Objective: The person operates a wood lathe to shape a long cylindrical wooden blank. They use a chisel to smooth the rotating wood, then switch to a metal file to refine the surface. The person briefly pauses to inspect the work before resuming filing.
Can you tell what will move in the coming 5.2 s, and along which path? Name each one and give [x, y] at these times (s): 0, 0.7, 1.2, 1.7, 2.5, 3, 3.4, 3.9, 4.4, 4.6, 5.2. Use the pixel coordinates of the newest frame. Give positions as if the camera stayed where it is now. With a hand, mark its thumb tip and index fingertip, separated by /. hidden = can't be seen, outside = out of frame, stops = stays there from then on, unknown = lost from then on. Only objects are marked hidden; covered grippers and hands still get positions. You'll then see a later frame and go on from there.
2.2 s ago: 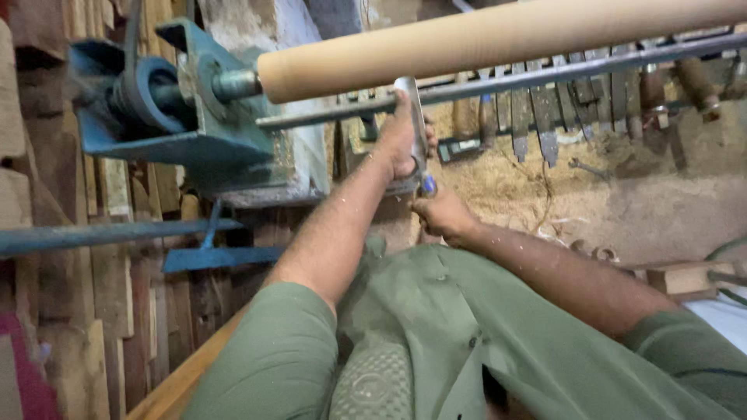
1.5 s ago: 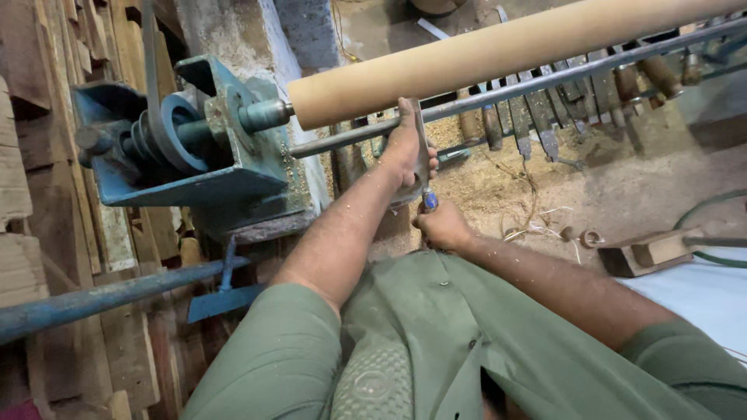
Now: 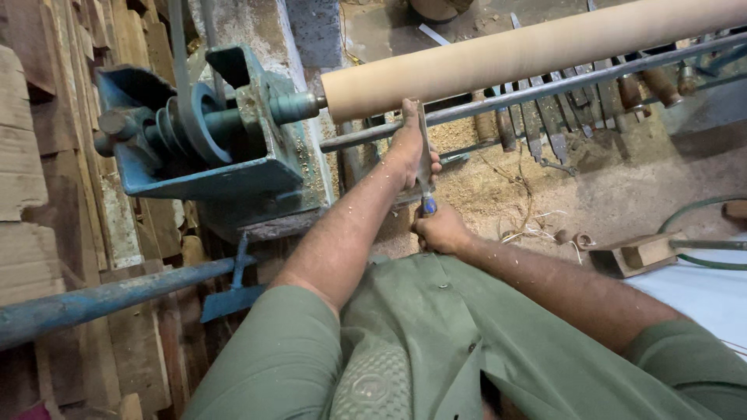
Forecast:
flat steel chisel with blue-collared wooden handle: [425, 177] [419, 180] [412, 180] [403, 180] [396, 183] [388, 185] [382, 186] [373, 186] [371, 189] [377, 195] [394, 187]
left hand: [404, 101]/[430, 147] [398, 101]/[426, 150] [390, 103]/[418, 147] [381, 103]/[409, 148] [373, 105]/[400, 148] [361, 108]/[391, 149] [354, 110]/[385, 150] [342, 112]/[374, 152] [336, 119]/[370, 153] [346, 136]/[366, 152] [362, 136]/[384, 153]
right hand: [412, 226]/[418, 230] [406, 229]/[411, 231] [398, 228]/[404, 230] [392, 230]/[397, 231] [381, 230]/[389, 232] [375, 232]/[384, 236] [370, 233]/[378, 236] [362, 233]/[370, 234] [362, 232]/[367, 232] [378, 234]/[386, 231] [396, 231]/[400, 219]

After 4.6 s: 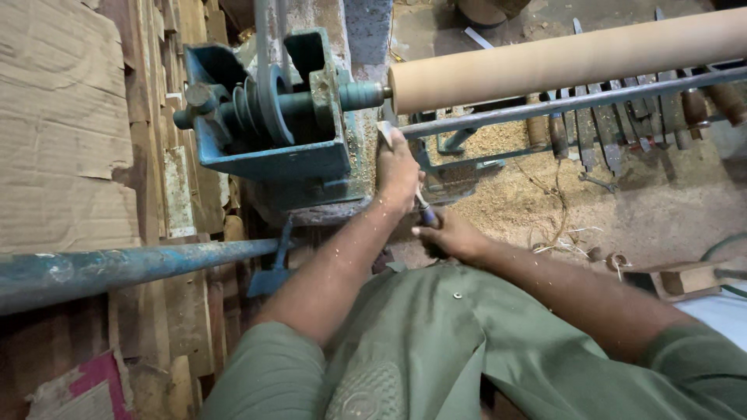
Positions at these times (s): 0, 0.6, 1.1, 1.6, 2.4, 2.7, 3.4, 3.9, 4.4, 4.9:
flat steel chisel with blue-collared wooden handle: [418, 192] [436, 186] [431, 182] [433, 183] [445, 180] [449, 179] [464, 178] [471, 178] [455, 180] [439, 181]
left hand: [393, 131]/[411, 149] [409, 132]/[428, 151] [391, 109]/[429, 140] [395, 111]/[434, 144] [410, 109]/[447, 142] [414, 107]/[450, 142] [435, 105]/[465, 140] [441, 104]/[473, 140] [424, 108]/[458, 144] [402, 106]/[438, 142]
right hand: [415, 231]/[422, 230] [434, 230]/[439, 218] [428, 224]/[437, 210] [429, 224]/[440, 211] [441, 223]/[454, 214] [444, 221]/[455, 210] [455, 219]/[469, 209] [461, 219]/[471, 214] [450, 222]/[461, 217] [439, 221]/[444, 215]

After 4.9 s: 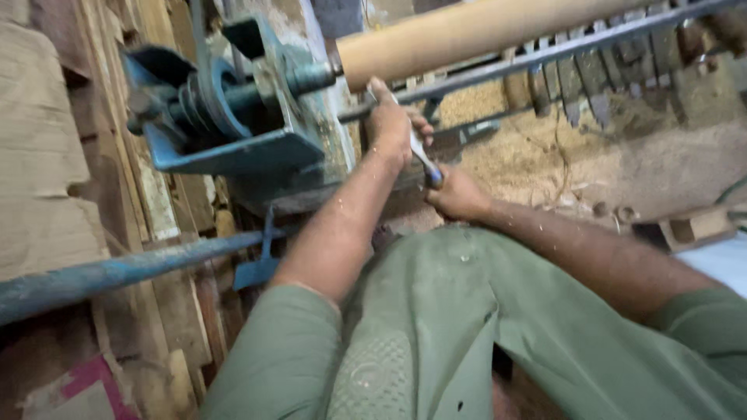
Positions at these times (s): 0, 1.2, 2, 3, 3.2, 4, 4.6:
flat steel chisel with blue-collared wooden handle: [420, 154] [388, 157] [406, 155] [418, 149] [422, 149] [434, 148] [443, 144]
left hand: [373, 79]/[416, 113] [336, 87]/[381, 118] [360, 84]/[402, 116] [376, 77]/[414, 111] [381, 77]/[417, 111] [394, 76]/[427, 110] [399, 74]/[437, 108]
right hand: [425, 194]/[429, 188] [400, 201]/[403, 192] [415, 199]/[420, 190] [426, 196]/[431, 189] [428, 195]/[434, 190] [439, 195]/[444, 190] [447, 193]/[452, 189]

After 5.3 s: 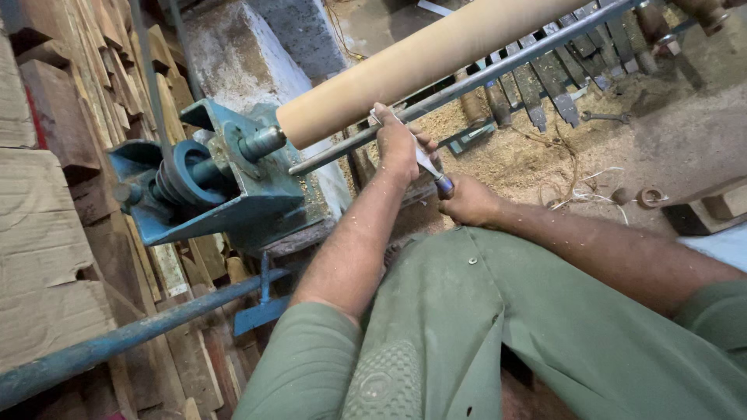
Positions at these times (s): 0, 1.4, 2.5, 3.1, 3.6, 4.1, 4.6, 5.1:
flat steel chisel with blue-collared wooden handle: [427, 163] [449, 155] [460, 148] [476, 159] [460, 150] [472, 145] [465, 144] [461, 149]
left hand: [374, 105]/[413, 130] [399, 91]/[440, 119] [409, 88]/[447, 112] [421, 112]/[457, 123] [404, 92]/[445, 113] [414, 86]/[455, 108] [407, 88]/[446, 108] [403, 92]/[446, 115]
right hand: [440, 207]/[446, 201] [459, 201]/[467, 196] [472, 196]/[481, 190] [496, 197]/[502, 187] [471, 193]/[479, 183] [485, 187]/[491, 176] [484, 186]/[490, 179] [478, 192]/[483, 185]

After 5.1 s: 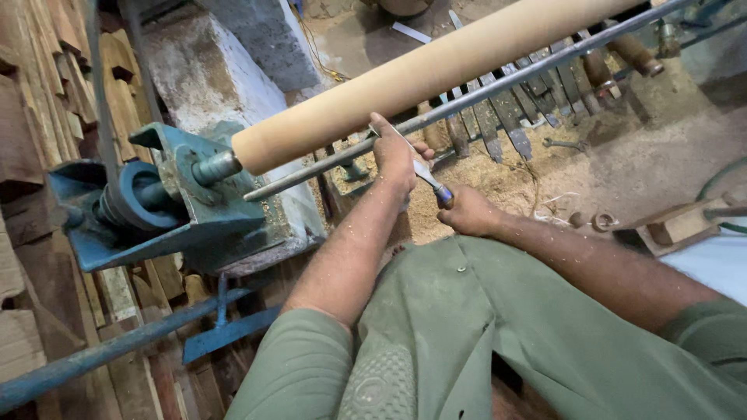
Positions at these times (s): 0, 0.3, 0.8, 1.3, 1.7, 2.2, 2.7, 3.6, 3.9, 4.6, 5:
flat steel chisel with blue-collared wooden handle: [426, 174] [433, 173] [452, 167] [440, 171] [425, 175] [406, 179] [417, 176] [445, 167] [450, 165] [462, 160] [479, 157]
left hand: [371, 116]/[412, 140] [381, 113]/[418, 140] [398, 106]/[436, 131] [388, 111]/[428, 139] [369, 117]/[409, 141] [347, 124]/[384, 142] [361, 115]/[398, 141] [395, 103]/[430, 127] [398, 100]/[434, 126] [413, 93]/[449, 119] [427, 88]/[462, 115]
right hand: [442, 216]/[447, 208] [449, 213]/[455, 204] [466, 207]/[470, 200] [458, 211]/[464, 203] [444, 213]/[446, 201] [425, 217]/[430, 209] [432, 217]/[438, 211] [458, 208]/[463, 200] [461, 206]/[467, 197] [471, 203]/[478, 196] [487, 199]/[493, 195]

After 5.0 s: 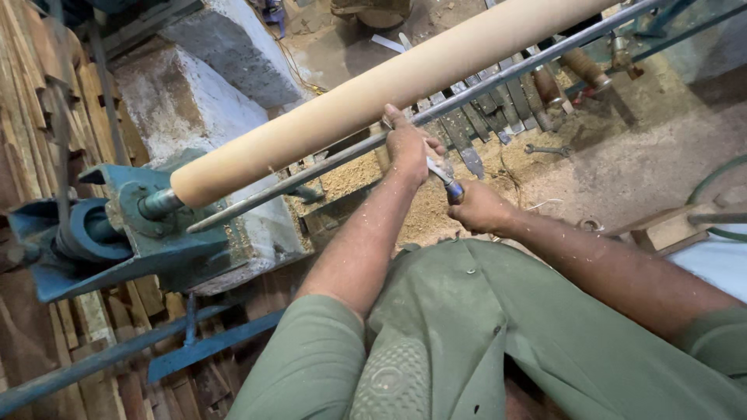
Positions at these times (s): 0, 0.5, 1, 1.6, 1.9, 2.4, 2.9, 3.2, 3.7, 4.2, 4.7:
flat steel chisel with blue-collared wooden handle: [441, 173] [465, 162] [443, 171] [413, 178] [396, 182] [398, 184] [427, 175] [441, 172] [458, 166] [473, 161] [486, 152]
left hand: [386, 107]/[423, 131] [412, 95]/[449, 123] [387, 110]/[423, 132] [354, 121]/[396, 144] [335, 131]/[370, 145] [338, 129]/[377, 150] [373, 115]/[409, 138] [388, 108]/[425, 136] [406, 99]/[443, 128] [423, 90]/[456, 119] [436, 82]/[472, 114]
right hand: [451, 214]/[458, 210] [473, 204]/[479, 198] [454, 211]/[459, 207] [431, 218]/[435, 212] [417, 222]/[421, 215] [419, 221]/[423, 212] [441, 215]/[447, 210] [451, 211]/[458, 207] [465, 207]/[473, 203] [480, 198]/[485, 192] [492, 192]/[499, 186]

